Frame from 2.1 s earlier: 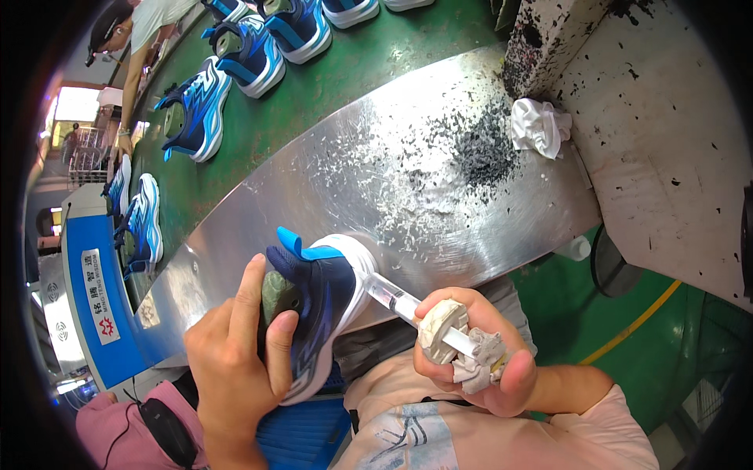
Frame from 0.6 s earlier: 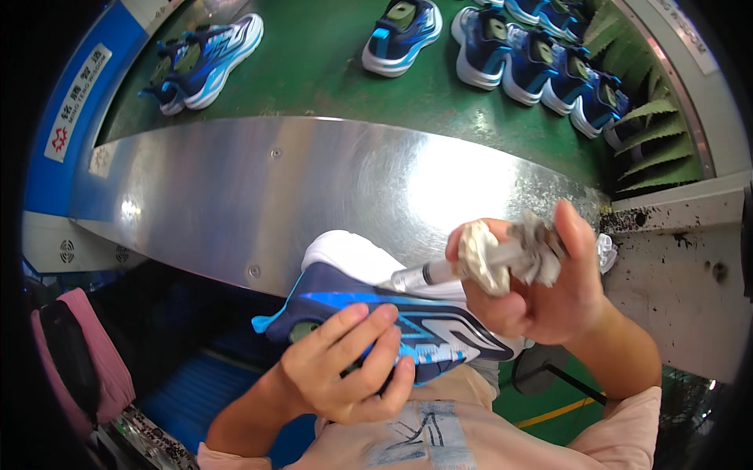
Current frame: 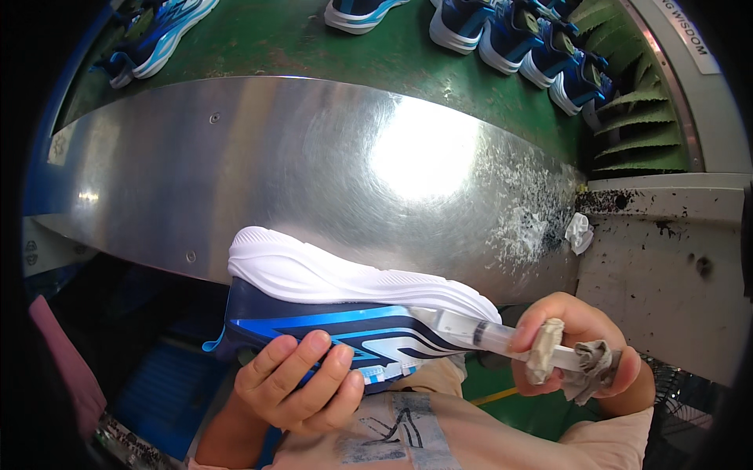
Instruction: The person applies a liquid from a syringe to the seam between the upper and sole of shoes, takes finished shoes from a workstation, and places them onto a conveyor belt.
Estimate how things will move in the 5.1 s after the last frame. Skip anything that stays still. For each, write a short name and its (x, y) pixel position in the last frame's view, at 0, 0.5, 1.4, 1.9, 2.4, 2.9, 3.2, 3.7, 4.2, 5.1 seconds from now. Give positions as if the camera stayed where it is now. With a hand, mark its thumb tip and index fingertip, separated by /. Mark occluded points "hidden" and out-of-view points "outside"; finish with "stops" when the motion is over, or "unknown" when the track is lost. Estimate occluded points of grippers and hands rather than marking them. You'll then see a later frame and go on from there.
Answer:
syringe with cloth-wrapped plunger: (518, 344) (559, 345) (564, 342) (540, 328) (571, 275) (525, 264) (526, 263) (519, 266) (555, 281) (563, 273)
blue sneaker with white sole: (353, 311) (353, 310) (417, 274) (462, 233) (376, 25) outside stops
blue sneaker with white sole: (165, 33) (165, 33) (165, 33) (165, 33) (165, 33) (165, 33) (175, 26) (172, 81) (314, 153) (387, 267)
left hand: (350, 370)/(354, 377) (340, 358)/(346, 358) (353, 324)/(359, 281) (394, 250)/(404, 152) (292, 20)/outside outside (147, 47)/(131, 50) (154, 131)/(131, 126) (229, 227)/(247, 45) (382, 351)/(395, 287)
right hand: (654, 367)/(498, 332) (653, 359)/(553, 345) (619, 379)/(537, 331) (574, 394)/(514, 320) (551, 342)/(559, 264) (483, 304)/(520, 261) (483, 306)/(521, 264) (481, 300)/(517, 257) (559, 307)/(548, 258) (563, 298)/(561, 263)

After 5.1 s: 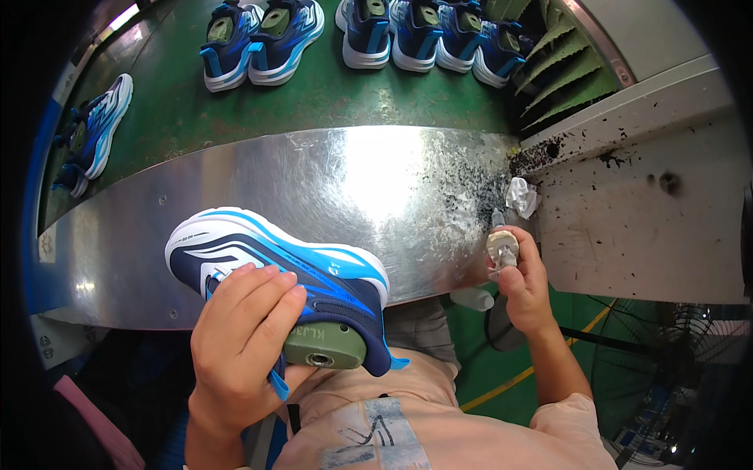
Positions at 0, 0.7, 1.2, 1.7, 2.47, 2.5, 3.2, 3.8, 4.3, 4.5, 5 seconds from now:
syringe with cloth-wrapped plunger: (501, 241) (388, 222) (171, 244) (169, 265) (360, 332) (366, 333) (454, 313) (456, 315) (469, 298) (482, 296) (451, 345)
blue sneaker with white sole: (288, 282) (261, 288) (267, 293) (264, 296) (256, 299) (257, 299) (288, 294) (320, 281) (368, 268) (384, 277) (392, 285)
left hand: (314, 353)/(295, 296) (315, 363)/(311, 340) (324, 375)/(329, 358) (315, 376)/(318, 361) (303, 366)/(306, 353) (304, 366)/(306, 353) (314, 365)/(294, 328) (316, 339)/(287, 284) (339, 276)/(348, 208) (357, 262)/(349, 204) (377, 231)/(346, 200)
right hand: (504, 266)/(501, 232) (633, 155)/(376, 180) (161, 70)/(155, 230) (54, 176)/(185, 241) (490, 379)/(362, 316) (499, 379)/(369, 319) (569, 291)/(446, 310) (550, 310)/(436, 313) (534, 316)/(437, 288) (546, 323)/(446, 286) (485, 409)/(433, 333)

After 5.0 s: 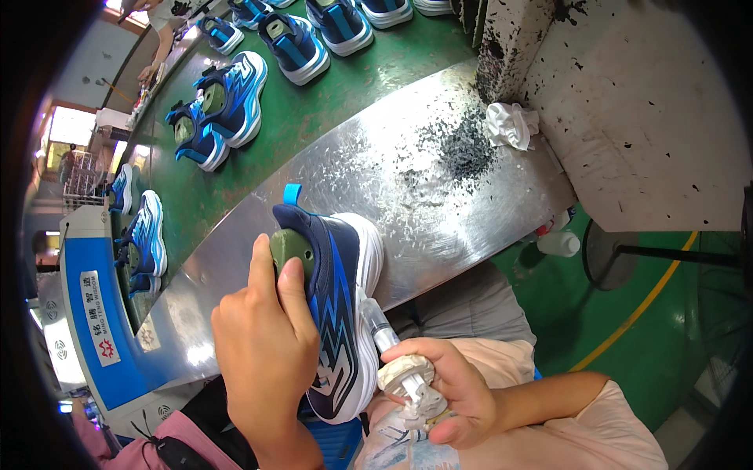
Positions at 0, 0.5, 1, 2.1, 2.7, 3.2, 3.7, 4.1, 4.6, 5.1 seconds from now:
syringe with cloth-wrapped plunger: (398, 362) (371, 243) (211, 345) (405, 338) (376, 315) (378, 306) (344, 231) (329, 233) (323, 239) (401, 193)
blue sneaker with white sole: (335, 305) (310, 319) (281, 355) (288, 340) (287, 297) (269, 278) (258, 277) (272, 276) (270, 274) (204, 307)
left hand: (287, 267)/(267, 248) (317, 367)/(305, 313) (281, 384)/(271, 383) (300, 379)/(241, 368) (262, 327)/(221, 290) (229, 287)/(210, 258) (204, 281)/(192, 264) (220, 280)/(210, 266) (222, 280)/(211, 267) (191, 328)/(166, 302)
right hand: (435, 440)/(387, 347) (421, 187)/(354, 238) (155, 307)/(238, 332) (528, 371)/(406, 328) (438, 401)/(375, 308) (451, 402)/(388, 287) (324, 302)/(337, 212) (316, 303)/(324, 214) (315, 306)/(314, 225) (386, 271)/(401, 175)

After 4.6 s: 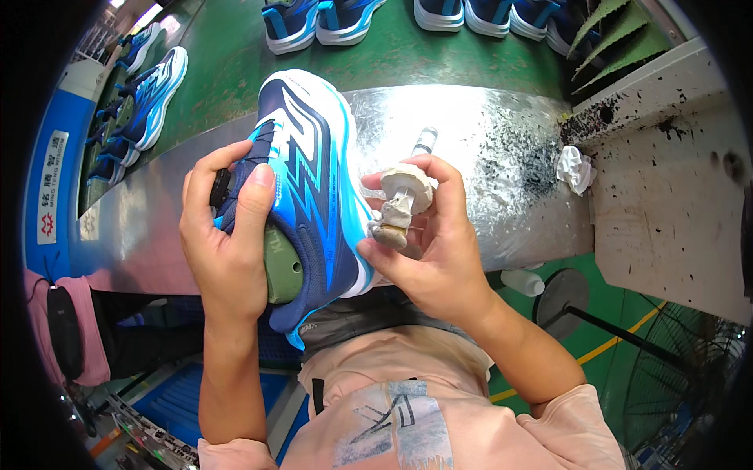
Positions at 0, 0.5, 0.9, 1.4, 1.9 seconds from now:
syringe with cloth-wrapped plunger: (409, 182) (503, 178) (510, 182) (515, 195) (503, 191)
blue sneaker with white sole: (304, 194) (190, 203) (158, 120) (250, 25) (250, 25)
blue sneaker with white sole: (153, 99) (153, 99) (153, 99) (153, 99) (156, 116)
left hand: (263, 173)/(249, 152) (170, 222)/(148, 179) (145, 117)/(135, 88) (165, 65)/(145, 56) (128, 124)/(123, 122)
right hand: (362, 249)/(403, 163) (457, 241)/(500, 163) (468, 235)/(503, 171) (455, 251)/(501, 189) (452, 244)/(495, 181)

